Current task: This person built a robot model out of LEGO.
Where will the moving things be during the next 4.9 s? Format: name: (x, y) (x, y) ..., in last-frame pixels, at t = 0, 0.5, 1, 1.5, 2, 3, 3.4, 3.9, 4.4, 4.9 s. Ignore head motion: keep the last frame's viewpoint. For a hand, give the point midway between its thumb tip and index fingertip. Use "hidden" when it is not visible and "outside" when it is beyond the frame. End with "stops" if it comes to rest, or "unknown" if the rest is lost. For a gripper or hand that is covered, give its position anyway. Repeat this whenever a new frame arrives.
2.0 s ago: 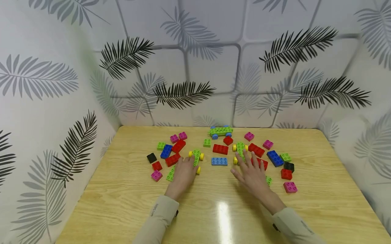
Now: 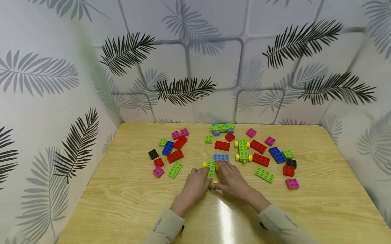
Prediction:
green LEGO car base with yellow wheels: (211, 173) (213, 175) (215, 178) (216, 179) stops
left hand: (211, 170) (213, 172) (215, 174) (215, 174) (216, 174) (216, 175) (216, 176) (199, 168) (164, 166) (162, 168)

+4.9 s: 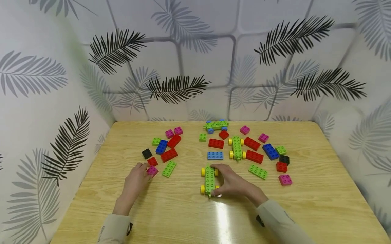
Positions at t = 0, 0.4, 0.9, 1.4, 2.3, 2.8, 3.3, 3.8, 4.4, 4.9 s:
pink square LEGO brick: (152, 171) (152, 171) (152, 171) (157, 168) (186, 169) (200, 170) (206, 173) (209, 173) stops
left hand: (156, 168) (156, 167) (157, 168) (163, 165) (188, 167) (201, 166) (207, 168) (209, 169) stops

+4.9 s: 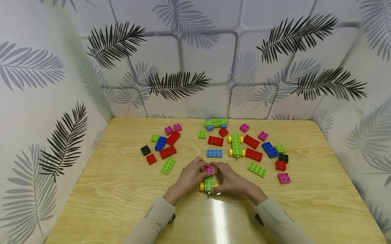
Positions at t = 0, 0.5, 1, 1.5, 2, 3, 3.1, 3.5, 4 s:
left hand: (211, 166) (210, 166) (210, 166) (210, 167) (211, 165) (185, 159) (181, 160) (177, 162) (177, 165)

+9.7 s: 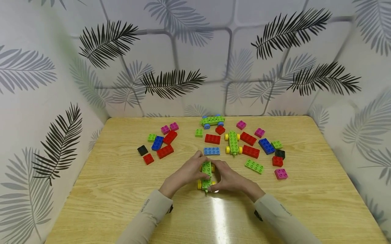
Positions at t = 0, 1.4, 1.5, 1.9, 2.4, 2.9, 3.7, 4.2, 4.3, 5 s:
left hand: (210, 166) (210, 166) (210, 165) (210, 165) (210, 165) (210, 166) (210, 165) (210, 164) (210, 164) (185, 153)

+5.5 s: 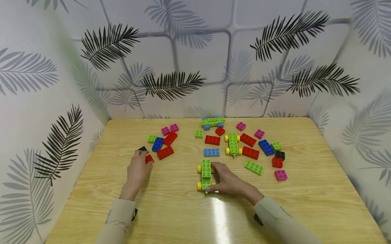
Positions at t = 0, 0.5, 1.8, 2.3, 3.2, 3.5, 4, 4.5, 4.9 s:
red square LEGO brick: (148, 159) (151, 160) (161, 158) (197, 159) (206, 163) stops
left hand: (155, 154) (156, 157) (168, 155) (201, 157) (208, 160) stops

